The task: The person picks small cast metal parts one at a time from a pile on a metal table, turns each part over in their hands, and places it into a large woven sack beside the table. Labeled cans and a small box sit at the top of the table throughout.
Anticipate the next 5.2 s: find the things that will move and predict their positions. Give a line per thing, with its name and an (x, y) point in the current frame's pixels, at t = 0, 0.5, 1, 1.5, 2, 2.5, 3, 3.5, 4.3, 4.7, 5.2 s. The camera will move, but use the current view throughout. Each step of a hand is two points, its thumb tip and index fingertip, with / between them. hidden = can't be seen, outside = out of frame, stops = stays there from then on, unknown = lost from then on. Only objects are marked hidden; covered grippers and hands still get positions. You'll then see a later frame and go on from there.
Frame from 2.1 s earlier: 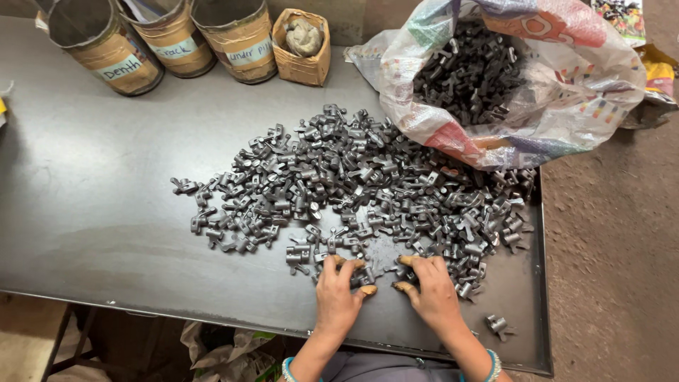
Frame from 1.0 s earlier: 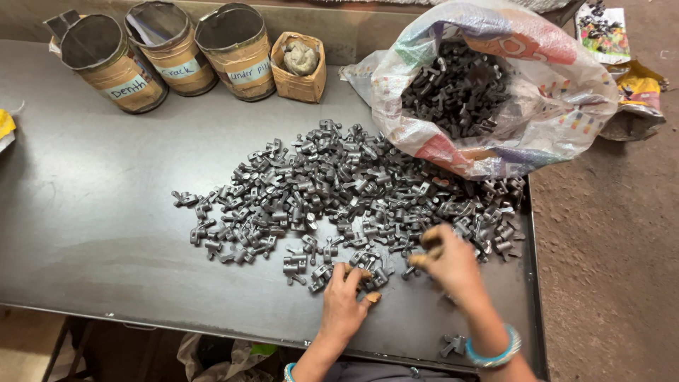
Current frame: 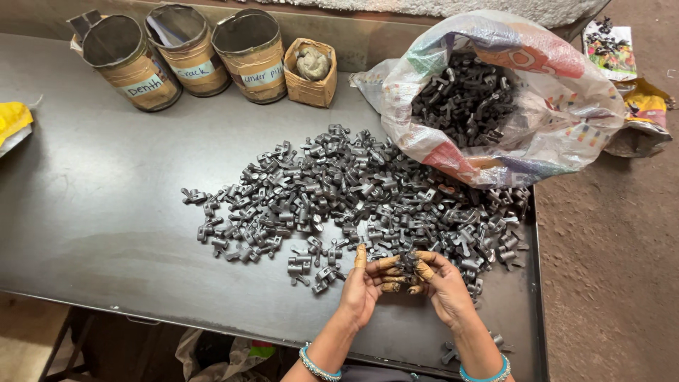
small cast metal parts: (408, 267) (445, 193) hidden hidden hidden hidden hidden hidden hidden hidden hidden
small cast metal parts: hidden (389, 275) (396, 290) (403, 282) (403, 276) (416, 270) hidden hidden hidden hidden hidden
small cast metal parts: hidden hidden hidden hidden hidden (388, 293) (395, 289) (418, 274) hidden hidden hidden
small cast metal parts: hidden hidden hidden hidden hidden hidden hidden hidden (393, 269) (407, 268) (414, 271)
left hand: (360, 250)/(395, 258) (340, 239)/(375, 243) (340, 249)/(364, 246) (358, 253)/(375, 250) (390, 277)/(391, 254) (379, 270)/(377, 252) (372, 281)/(371, 251) (388, 290)/(390, 264) (360, 262)/(361, 235) (370, 278)/(374, 253) (365, 266)/(365, 249)
right hand: (421, 263)/(416, 256) (443, 223)/(447, 211) (398, 305)/(402, 278) (406, 291)/(411, 268) (415, 280)/(412, 269) (420, 264)/(417, 247) (387, 304)/(395, 275) (430, 269)/(425, 260) (385, 280)/(395, 253) (413, 263)/(412, 256) (421, 262)/(418, 248)

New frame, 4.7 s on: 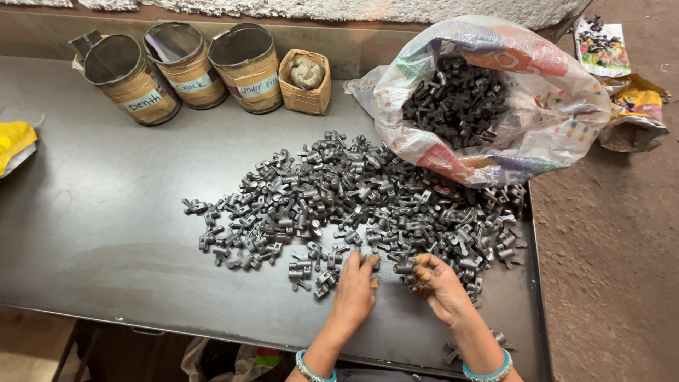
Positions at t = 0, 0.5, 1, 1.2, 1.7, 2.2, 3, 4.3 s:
left hand: (372, 281)/(375, 256) (366, 270)/(366, 252) (360, 268)/(363, 247) (375, 266)/(376, 248) (381, 263)/(379, 257) (350, 253)/(351, 215) (356, 263)/(362, 241) (350, 258)/(352, 237)
right hand: (414, 265)/(413, 258) (422, 264)/(418, 249) (384, 277)/(391, 261) (398, 270)/(399, 261) (401, 265)/(397, 266) (373, 249)/(370, 224) (386, 294)/(381, 273) (375, 273)/(383, 254)

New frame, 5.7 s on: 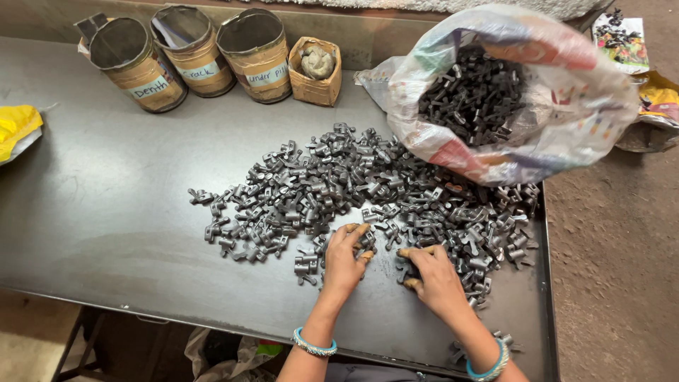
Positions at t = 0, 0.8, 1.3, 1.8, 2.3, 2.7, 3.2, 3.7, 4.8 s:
small cast metal parts: hidden hidden hidden hidden hidden (380, 274) (393, 264) (402, 258) hidden
left hand: (369, 255)/(366, 225) (394, 280)/(390, 254) (330, 294)/(307, 249) (378, 282)/(360, 246) (402, 267)/(400, 257) (361, 268)/(356, 254) (358, 247)/(378, 246) (353, 241)/(387, 250) (382, 285)/(373, 253)
right hand: (406, 281)/(404, 250) (431, 252)/(422, 251) (397, 265)/(404, 234) (418, 263)/(419, 250) (422, 254)/(421, 258) (416, 241)/(420, 220) (404, 276)/(405, 249) (416, 255)/(414, 253) (408, 263)/(409, 236)

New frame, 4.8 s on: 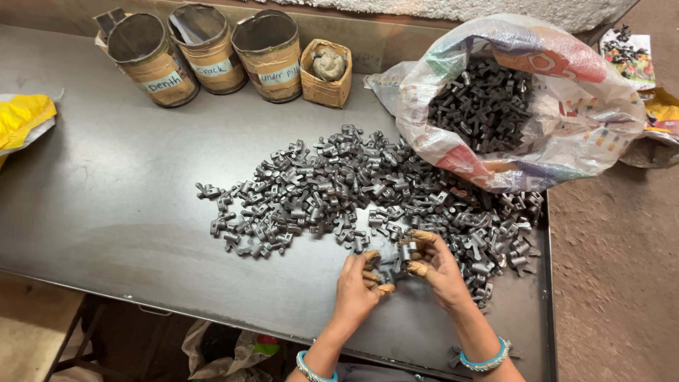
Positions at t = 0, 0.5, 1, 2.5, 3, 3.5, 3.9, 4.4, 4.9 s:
small cast metal parts: (404, 256) (407, 262) (462, 176) hidden hidden hidden hidden hidden hidden
small cast metal parts: hidden hidden (396, 270) (403, 265) (462, 168) hidden hidden hidden hidden
small cast metal parts: hidden hidden hidden hidden (382, 254) (383, 252) (397, 265) (402, 268) hidden
left hand: (383, 287)/(375, 255) (389, 269)/(393, 254) (370, 259)/(371, 243) (382, 258)/(383, 252) (356, 254)/(351, 231) (359, 265)/(360, 237) (384, 278)/(383, 253) (385, 270)/(384, 262) (355, 262)/(352, 238)
right hand: (410, 267)/(411, 240) (418, 264)/(414, 257) (441, 233)/(444, 218) (423, 256)/(410, 261) (449, 216)/(452, 201) (386, 263)/(391, 249) (421, 266)/(419, 256) (414, 264)/(410, 266) (400, 256)/(399, 228)

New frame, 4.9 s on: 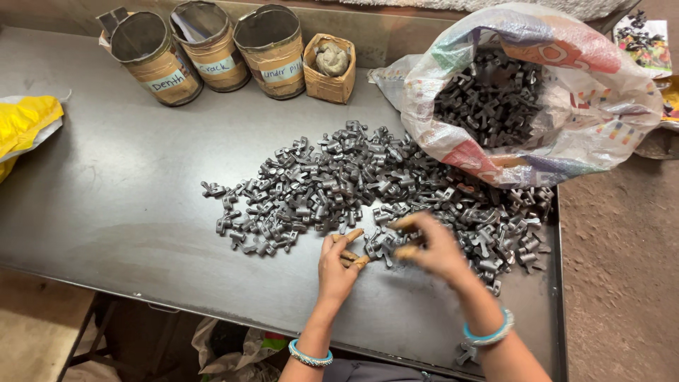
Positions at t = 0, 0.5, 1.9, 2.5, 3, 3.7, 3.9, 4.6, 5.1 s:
small cast metal parts: (382, 248) (407, 265) hidden hidden hidden hidden hidden hidden hidden
small cast metal parts: hidden hidden (398, 257) (428, 262) hidden hidden hidden hidden hidden
small cast metal parts: hidden hidden hidden hidden (404, 278) (421, 281) (422, 282) hidden hidden
small cast metal parts: hidden hidden hidden hidden hidden hidden hidden (397, 261) (414, 273)
left hand: (361, 259)/(358, 235) (369, 268)/(373, 240) (305, 270)/(283, 231) (375, 284)/(377, 249) (386, 281)/(375, 247) (403, 283)/(407, 261) (403, 280)/(404, 267) (381, 268)/(379, 249) (398, 273)/(399, 258)
right hand: (407, 252)/(406, 225) (398, 275)/(403, 255) (388, 266)/(400, 248) (438, 254)/(429, 247) (431, 263)/(433, 239) (433, 284)/(430, 276) (438, 277)/(425, 278) (410, 269)/(414, 251) (431, 274)/(422, 265)

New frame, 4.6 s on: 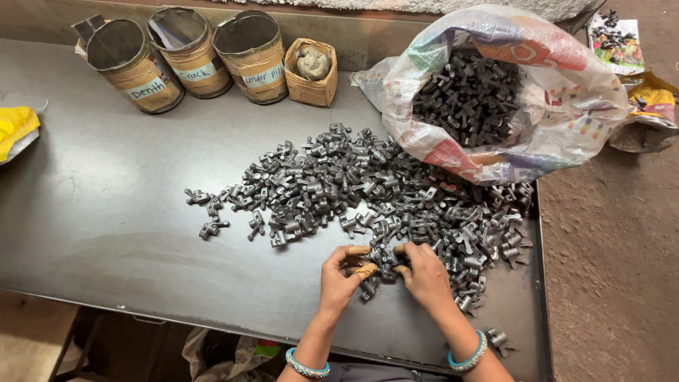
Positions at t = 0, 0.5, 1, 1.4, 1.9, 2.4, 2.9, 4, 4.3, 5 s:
small cast metal parts: (386, 261) (403, 272) (425, 249) hidden hidden hidden hidden hidden hidden hidden
small cast metal parts: hidden hidden (379, 277) (383, 275) (411, 268) (404, 278) hidden hidden hidden hidden
small cast metal parts: hidden hidden hidden hidden hidden hidden (387, 287) (440, 178) hidden hidden
small cast metal parts: hidden hidden hidden hidden hidden hidden hidden hidden (381, 261) (412, 267)
left hand: (370, 269)/(368, 250) (387, 273)/(388, 259) (369, 274)/(361, 264) (368, 295)/(358, 279) (387, 295)/(382, 278) (384, 296)/(376, 272) (362, 276)/(364, 260) (361, 259)/(360, 246) (360, 269)/(349, 240) (367, 274)/(364, 252)
right hand: (399, 269)/(402, 251) (420, 273)/(411, 264) (435, 241)/(434, 233) (387, 286)/(387, 262) (420, 275)/(420, 259) (421, 269)/(419, 261) (395, 299)/(385, 283) (439, 218)/(442, 211) (381, 275)/(376, 249) (422, 266)/(417, 256)

